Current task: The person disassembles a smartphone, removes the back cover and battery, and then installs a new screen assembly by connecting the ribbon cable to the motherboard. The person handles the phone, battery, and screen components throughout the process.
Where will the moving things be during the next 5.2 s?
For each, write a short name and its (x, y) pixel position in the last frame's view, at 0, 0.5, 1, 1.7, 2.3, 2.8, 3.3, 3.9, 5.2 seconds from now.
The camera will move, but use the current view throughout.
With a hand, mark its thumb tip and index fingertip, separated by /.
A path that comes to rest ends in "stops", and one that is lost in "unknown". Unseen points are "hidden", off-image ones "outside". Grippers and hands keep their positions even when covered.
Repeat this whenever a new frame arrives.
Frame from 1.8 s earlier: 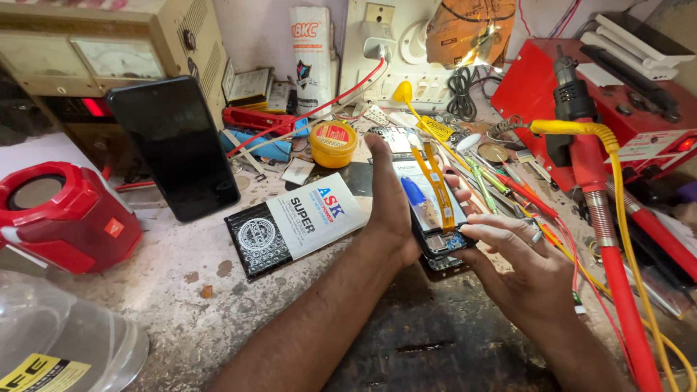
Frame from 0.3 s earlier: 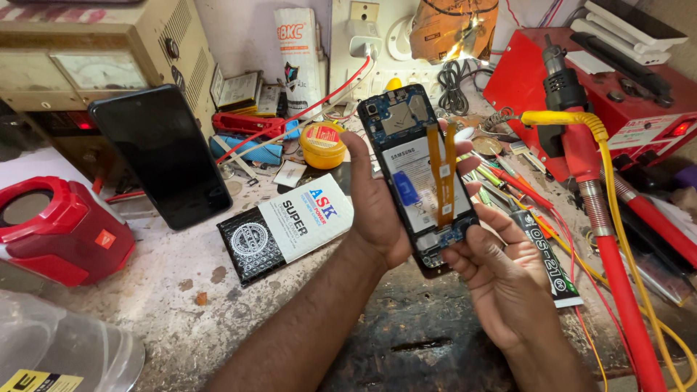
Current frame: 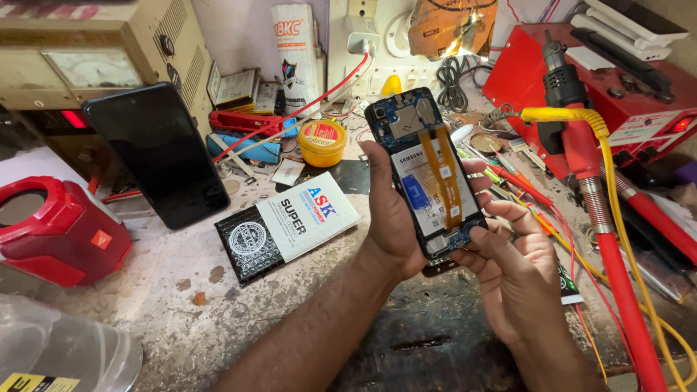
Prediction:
opened Samsung smartphone: (427, 181) (422, 181) (421, 185) (422, 186) (417, 182) (412, 188) (416, 184) (421, 178) (413, 181)
orange ribbon cable: (444, 177) (433, 184) (439, 179) (442, 186) (436, 177) (424, 190) (430, 186) (440, 171) (436, 177)
left hand: (360, 144)/(458, 141) (354, 147)/(449, 153) (364, 139)/(449, 164) (395, 146)/(443, 167) (366, 153)/(443, 166) (366, 163)/(432, 167) (370, 158)/(439, 167) (367, 146)/(449, 162) (370, 153)/(443, 164)
right hand: (481, 230)/(492, 206) (462, 240)/(472, 209) (462, 249)/(471, 217) (465, 243)/(469, 218) (451, 247)/(461, 220) (452, 244)/(459, 224) (452, 249)/(460, 222) (465, 242)/(473, 212) (450, 247)/(454, 224)

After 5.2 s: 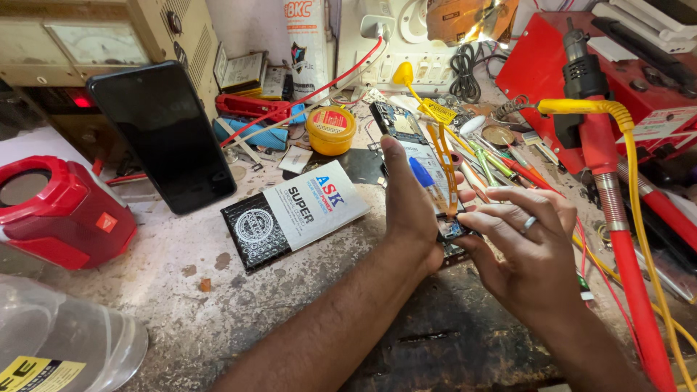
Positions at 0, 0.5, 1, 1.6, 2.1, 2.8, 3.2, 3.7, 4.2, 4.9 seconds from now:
opened Samsung smartphone: (421, 172) (430, 170) (425, 170) (431, 165) (424, 166) (443, 179) (451, 189) (457, 196) stops
orange ribbon cable: (446, 169) (449, 162) (447, 167) (453, 164) (454, 166) (467, 183) (456, 199) (470, 208) stops
left hand: (379, 143)/(453, 156) (379, 134)/(456, 156) (385, 140)/(455, 159) (385, 131)/(462, 158) (384, 134)/(454, 154) (410, 136)/(480, 162) (408, 153)/(477, 164) (429, 153)/(471, 170) (429, 155)/(465, 180) (439, 160)/(460, 163)
right hand: (457, 240)/(463, 217) (464, 239)/(480, 207) (457, 246)/(464, 218) (463, 240)/(481, 210) (459, 241)/(463, 219) (483, 188)/(494, 172) (458, 184)/(471, 154) (462, 186)/(466, 157) (463, 187)/(464, 160) (466, 179)/(462, 156)

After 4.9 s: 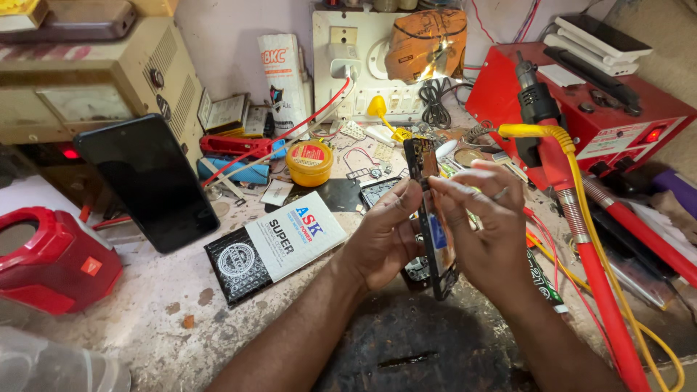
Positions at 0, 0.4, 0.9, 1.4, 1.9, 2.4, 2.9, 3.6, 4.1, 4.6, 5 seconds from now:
opened Samsung smartphone: (432, 219) (430, 221) (429, 225) (431, 228) (433, 228) (427, 222) (417, 218) (409, 212) (411, 217) (409, 220) (404, 227)
orange ribbon cable: (446, 233) (443, 243) (437, 234) (440, 235) (443, 233) (439, 228) (429, 224) (413, 221) (415, 225) (413, 228) (409, 233)
left hand: (413, 185)/(435, 186) (411, 184)/(437, 187) (389, 181)/(443, 195) (397, 186)/(446, 196) (403, 189)/(447, 195) (395, 184)/(439, 194) (387, 181)/(432, 192) (370, 166)/(438, 172) (364, 170)/(433, 178) (371, 173)/(432, 182) (365, 173)/(427, 180)
right hand: (441, 201)/(435, 180) (437, 204)/(432, 188) (443, 202)/(447, 184) (443, 203)/(446, 187) (447, 199)/(446, 186) (448, 201)/(439, 181) (433, 196)/(428, 180) (456, 198)/(444, 183) (449, 202)/(438, 184) (443, 203)/(435, 182) (429, 216)/(418, 195)

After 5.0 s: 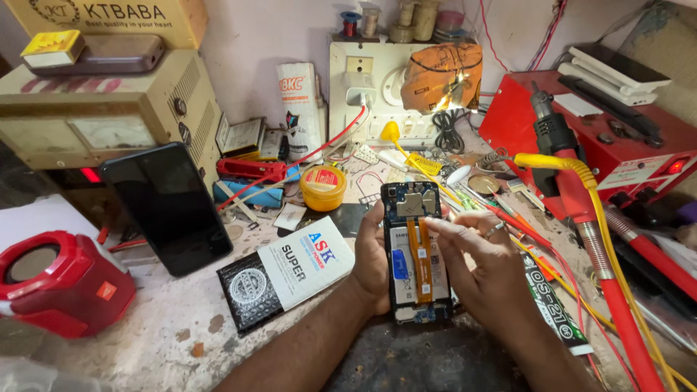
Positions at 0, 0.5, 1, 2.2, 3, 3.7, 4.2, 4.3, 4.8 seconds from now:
right hand: (443, 243)/(431, 221) (444, 237)/(432, 217) (454, 243)/(432, 216) (442, 255)/(414, 225) (435, 242)/(415, 221) (446, 248)/(422, 227) (452, 270)/(426, 264) (452, 274)/(428, 270) (449, 290)/(432, 288)

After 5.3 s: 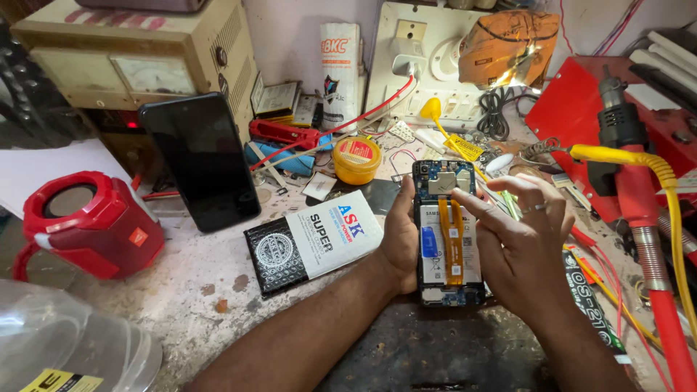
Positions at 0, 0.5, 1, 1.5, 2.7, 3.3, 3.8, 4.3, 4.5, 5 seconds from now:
opened Samsung smartphone: (448, 232) (447, 232) (442, 225) (442, 226) (446, 227) (444, 228) (429, 220) (440, 223) (441, 220) (445, 225)
orange ribbon cable: (453, 241) (450, 240) (445, 234) (446, 233) (451, 236) (453, 237) (437, 226) (448, 231) (447, 228) (450, 236)
left hand: (404, 173)/(474, 186) (402, 170)/(477, 188) (395, 166)/(472, 184) (392, 166)/(473, 185) (408, 167)/(480, 185) (406, 172)/(476, 187) (386, 167)/(453, 176) (398, 168)/(473, 182) (396, 162)/(473, 180) (406, 165)/(477, 186)
right hand: (485, 227)/(458, 195) (482, 238)/(458, 221) (479, 267)/(455, 255) (493, 296)/(472, 278) (481, 227)/(457, 197) (483, 226)/(452, 194) (471, 219)/(451, 191) (475, 222)/(455, 189) (492, 206)/(476, 178) (491, 216)/(469, 193)

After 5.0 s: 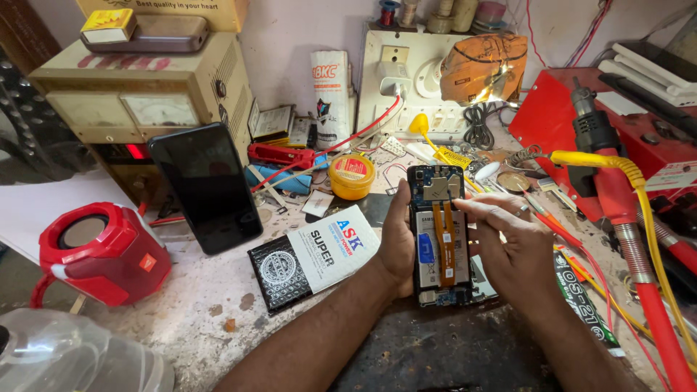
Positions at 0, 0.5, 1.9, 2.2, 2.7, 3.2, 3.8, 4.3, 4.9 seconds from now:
opened Samsung smartphone: (440, 234) (446, 235) (430, 225) (436, 230) (441, 238) (436, 222) (403, 207) stops
orange ribbon cable: (445, 244) (448, 243) (434, 232) (442, 237) (444, 245) (442, 230) (410, 211) stops
left hand: (398, 178)/(468, 194) (409, 179)/(471, 204) (384, 174)/(451, 185) (395, 174)/(461, 192) (403, 179)/(469, 200) (393, 168)/(459, 180) (350, 162)/(419, 168) stops
right hand: (483, 222)/(461, 201) (469, 224)/(459, 201) (461, 224)/(450, 193) (466, 223)/(456, 197) (453, 220)/(453, 205) (468, 218)/(457, 194) (461, 247)/(447, 246) stops

